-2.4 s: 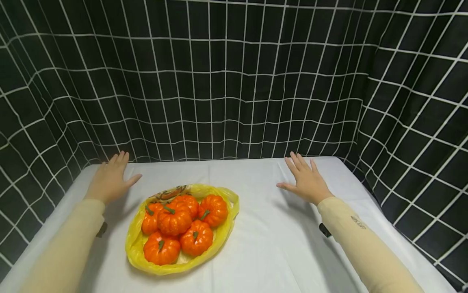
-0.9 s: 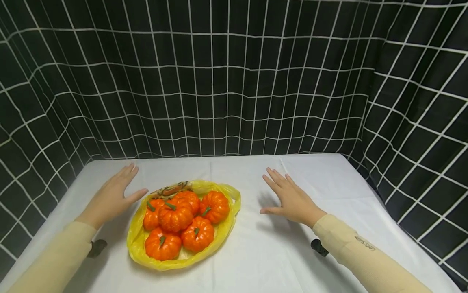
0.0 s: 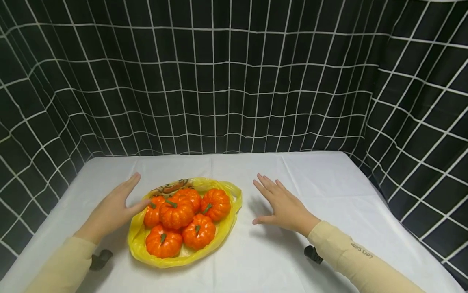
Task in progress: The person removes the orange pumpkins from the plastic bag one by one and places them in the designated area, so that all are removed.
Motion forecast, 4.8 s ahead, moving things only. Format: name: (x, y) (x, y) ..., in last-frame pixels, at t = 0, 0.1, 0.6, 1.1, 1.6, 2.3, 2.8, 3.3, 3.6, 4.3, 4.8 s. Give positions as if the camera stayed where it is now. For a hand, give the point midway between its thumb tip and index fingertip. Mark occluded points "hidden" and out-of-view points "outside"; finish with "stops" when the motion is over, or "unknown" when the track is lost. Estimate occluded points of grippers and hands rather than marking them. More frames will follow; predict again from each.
left hand: (164, 184) (163, 184) (163, 191) (163, 194) (162, 197) (161, 200) (160, 202) stops
right hand: (262, 196) (261, 197) (255, 199) (250, 202) (245, 201) (237, 199) (235, 198) (230, 199) stops

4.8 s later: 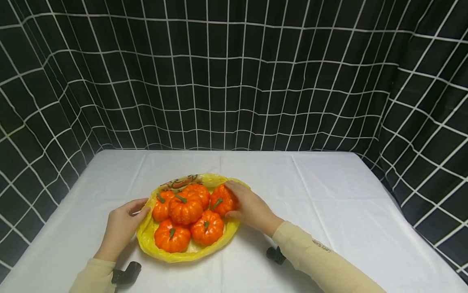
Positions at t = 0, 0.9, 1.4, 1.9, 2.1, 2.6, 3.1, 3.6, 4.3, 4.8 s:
small orange pumpkin: (224, 200) (240, 195) (254, 192) (265, 191) (268, 191) (271, 190) (275, 190) (276, 193) (276, 198) (277, 198)
right hand: (236, 194) (251, 191) (264, 188) (274, 187) (276, 187) (280, 186) (284, 186) (285, 188) (286, 191) (286, 192)

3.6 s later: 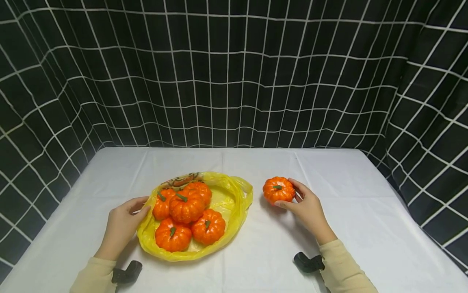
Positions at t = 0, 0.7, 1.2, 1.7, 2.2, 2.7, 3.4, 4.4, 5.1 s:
right hand: (288, 186) (289, 189) (289, 190) (289, 190) (290, 190) (294, 185) (271, 189) (240, 193) (220, 195)

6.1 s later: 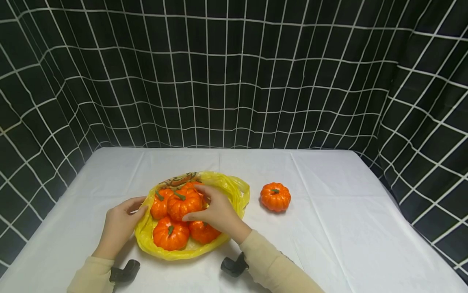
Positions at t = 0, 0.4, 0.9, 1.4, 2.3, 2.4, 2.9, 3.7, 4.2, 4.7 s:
small orange pumpkin: (185, 204) (185, 205) (187, 202) (197, 198) (220, 199) (223, 199) (235, 198) (258, 197) (274, 197) (287, 199)
right hand: (202, 195) (200, 196) (201, 193) (213, 191) (234, 191) (236, 190) (247, 191) (268, 192) (283, 192) (295, 193)

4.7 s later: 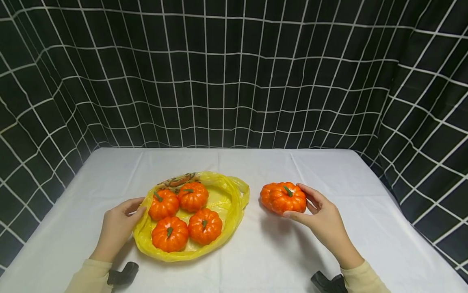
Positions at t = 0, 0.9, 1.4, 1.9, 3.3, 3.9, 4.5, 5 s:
small orange pumpkin: (287, 199) (304, 197) (311, 196) (317, 194) (313, 197) stops
right hand: (295, 193) (312, 191) (318, 188) (323, 186) (319, 189) (319, 191) (304, 188) (280, 195)

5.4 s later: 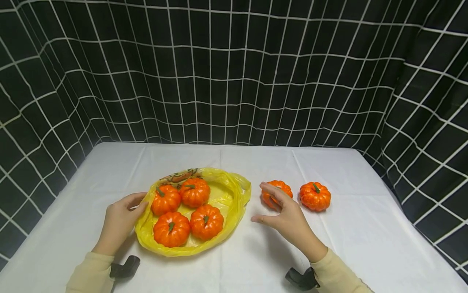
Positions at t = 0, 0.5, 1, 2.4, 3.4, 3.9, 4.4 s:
small orange pumpkin: (207, 222) (207, 222) (207, 222) (207, 222) (207, 222) (211, 216) (229, 213)
right hand: (263, 196) (248, 202) (237, 205) (219, 209) (219, 212) (224, 206) (241, 205)

